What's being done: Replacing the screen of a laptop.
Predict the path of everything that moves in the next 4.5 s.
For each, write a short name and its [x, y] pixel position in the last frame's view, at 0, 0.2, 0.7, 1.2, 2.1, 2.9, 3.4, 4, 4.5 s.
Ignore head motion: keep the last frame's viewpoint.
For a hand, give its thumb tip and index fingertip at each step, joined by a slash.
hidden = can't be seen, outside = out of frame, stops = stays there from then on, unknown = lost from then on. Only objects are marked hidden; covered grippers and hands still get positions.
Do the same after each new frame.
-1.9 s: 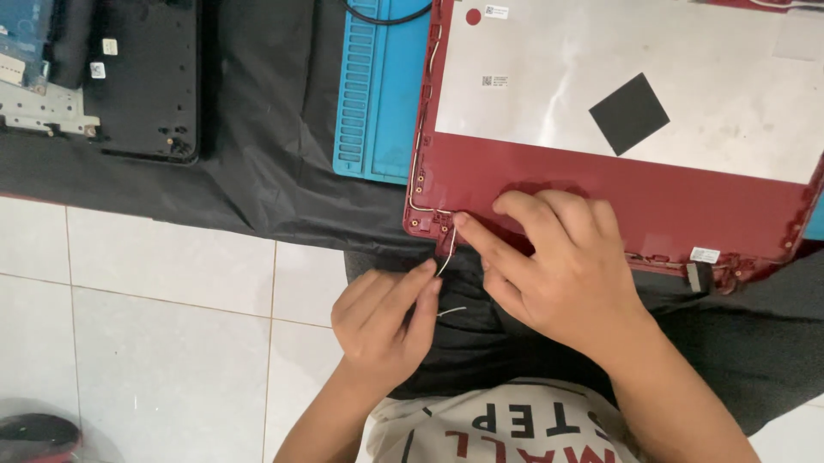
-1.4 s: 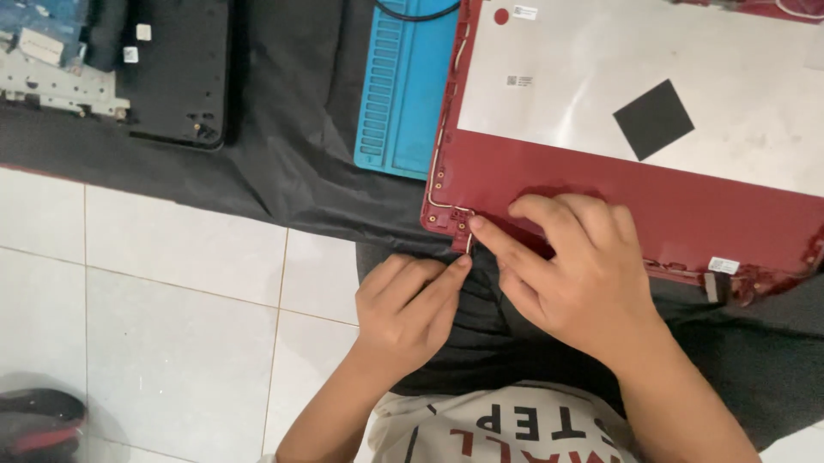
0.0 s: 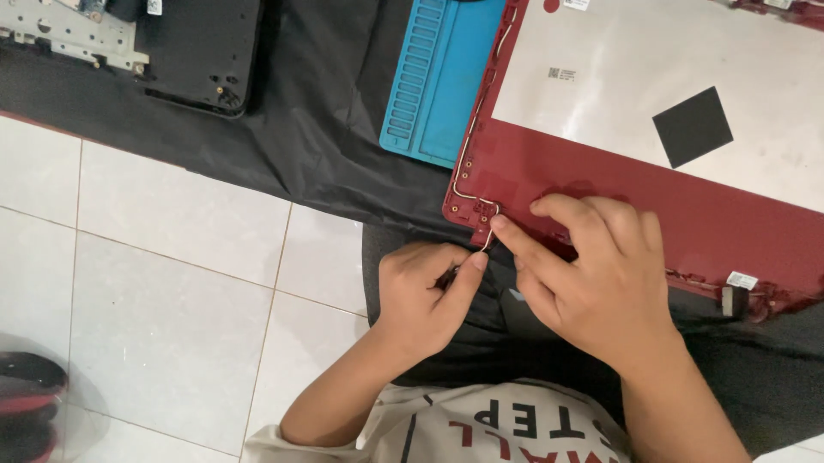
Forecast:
left hand: [482, 255]/[468, 272] [481, 256]/[469, 269] [481, 260]/[470, 270] [476, 255]/[465, 256] [471, 246]/[474, 219] [471, 243]/[475, 214] [468, 250]/[471, 225] [477, 251]/[465, 247] [475, 259]/[456, 250]
right hand: [527, 256]/[496, 221] [537, 260]/[501, 222] [571, 262]/[510, 231] [559, 261]/[509, 232] [560, 264]/[509, 235] [554, 269]/[509, 232] [547, 265]/[512, 226] [538, 267]/[502, 228] [535, 267]/[501, 220]

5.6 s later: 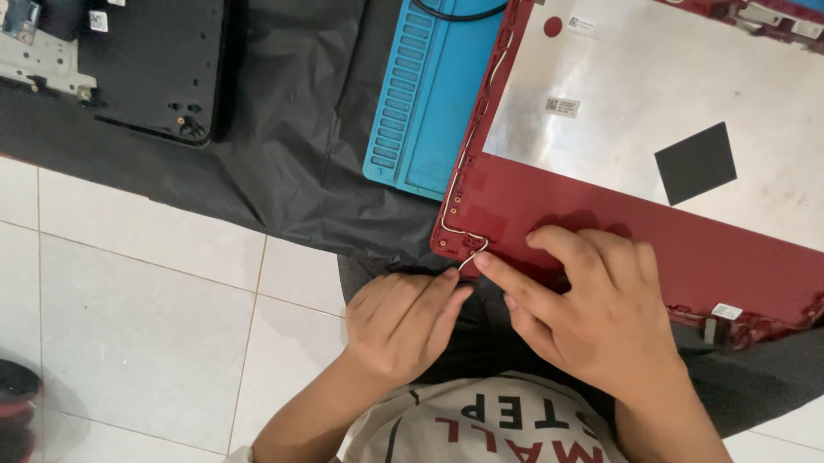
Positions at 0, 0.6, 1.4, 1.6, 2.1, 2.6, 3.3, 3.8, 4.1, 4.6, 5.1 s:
white and black antenna wires: [469, 260] [475, 272] [475, 282] stops
left hand: [463, 283]/[450, 272] [461, 297]/[457, 289] [451, 308]/[450, 304] [446, 307]/[448, 301] [459, 319]/[452, 304] [472, 313]/[458, 297] [489, 287]/[485, 231] [494, 281]/[466, 188] [501, 238]/[467, 145] [433, 218]/[460, 146] [473, 222]/[455, 135]
right hand: [518, 293]/[482, 254] [516, 295]/[491, 252] [530, 291]/[491, 257] [532, 294]/[493, 260] [544, 299]/[510, 269] [537, 305]/[493, 281] [527, 307]/[504, 277] [521, 310]/[506, 275] [520, 311]/[503, 272] [520, 308]/[505, 268] [521, 304]/[507, 263]

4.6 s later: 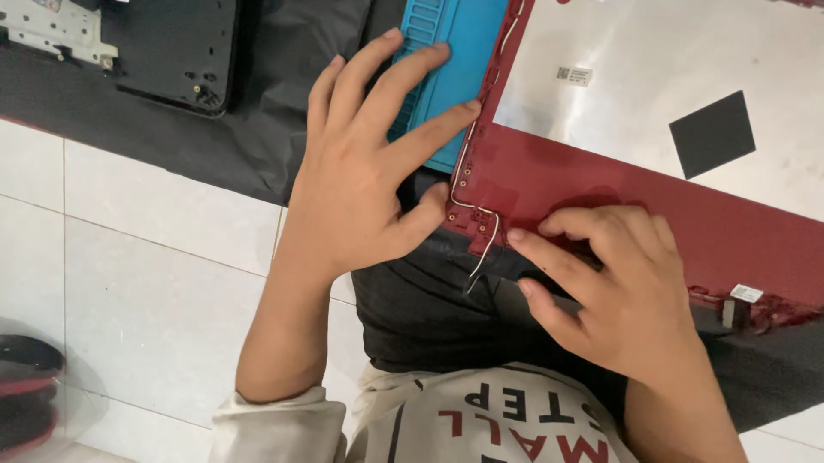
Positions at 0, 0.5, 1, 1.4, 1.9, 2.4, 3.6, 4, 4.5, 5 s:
left hand: [441, 188]/[469, 113] [481, 191]/[464, 101] [475, 288]/[441, 270] [476, 281]/[466, 288] [462, 280]/[453, 285] [476, 269]/[470, 262] [485, 279]/[474, 281] [481, 266]/[469, 275] [481, 263]/[488, 295] [477, 269]/[497, 276]
right hand: [528, 284]/[513, 241] [529, 279]/[516, 236] [542, 278]/[510, 251] [537, 278]/[498, 250] [537, 278]/[507, 247] [540, 274]/[509, 246] [526, 280]/[496, 241] stops

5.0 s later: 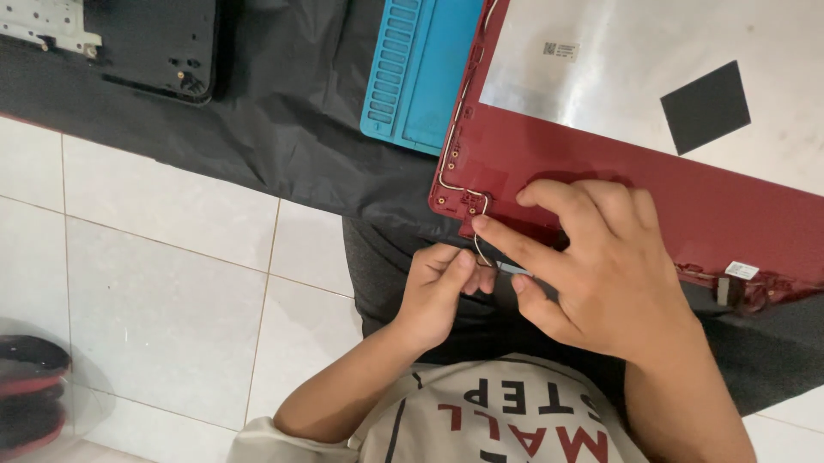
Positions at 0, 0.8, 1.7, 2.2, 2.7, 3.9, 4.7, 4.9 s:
left hand: [470, 256]/[491, 263] [469, 268]/[493, 281] [473, 259]/[487, 288] [475, 265]/[467, 275] [477, 271]/[465, 235] [490, 243]/[469, 229] [492, 254]/[475, 228] [483, 256]/[470, 219]
right hand: [518, 279]/[482, 225] [517, 274]/[483, 225] [516, 274]/[494, 223] [512, 261]/[487, 218] [513, 266]/[497, 217] outside outside outside

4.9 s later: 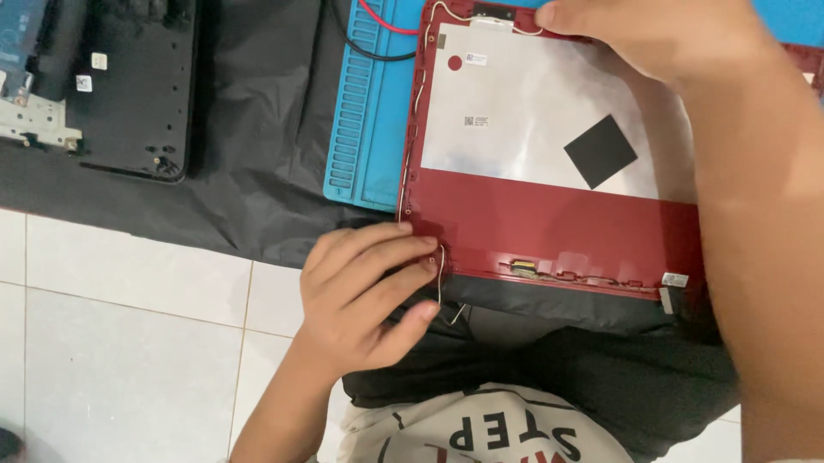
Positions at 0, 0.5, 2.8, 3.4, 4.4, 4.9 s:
white and black antenna wires: [440, 283] [440, 283] [445, 287] [448, 278] [467, 292] [461, 295]
left hand: [441, 297]/[427, 266] [456, 300]/[421, 296] [459, 320]/[452, 317] [478, 330]/[471, 323] [443, 281]/[444, 264] [448, 277]/[444, 265]
right hand: [554, 10]/[562, 12] [556, 5]/[554, 12] [598, 97]/[632, 93] [470, 316]/[463, 290] [530, 315]/[514, 303] [814, 326]/[793, 300]

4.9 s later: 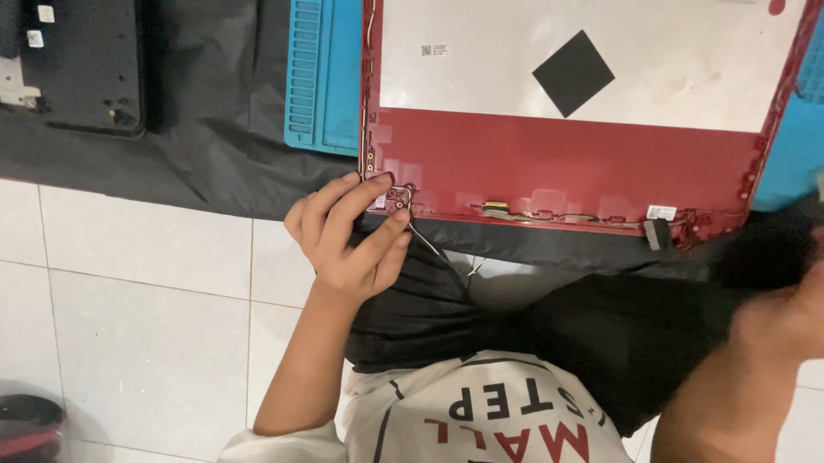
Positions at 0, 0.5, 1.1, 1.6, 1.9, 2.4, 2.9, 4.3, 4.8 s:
red laptop screen back cover: [570, 85] [570, 85] [570, 85] [570, 85] [570, 85] [570, 85] [570, 85] [637, 55] outside
white and black antenna wires: [424, 239] [423, 238] [434, 244] [429, 222] stops
left hand: [411, 223]/[406, 210] [405, 233]/[406, 210] [407, 234]/[404, 217] [388, 262]/[367, 224] [320, 263]/[299, 246] [321, 282]/[305, 267] [273, 296]/[260, 292] outside outside
right hand: [821, 261]/[799, 236] [787, 241]/[785, 226] [744, 237]/[776, 227] [730, 289]/[775, 285] [725, 330]/[757, 333] unknown

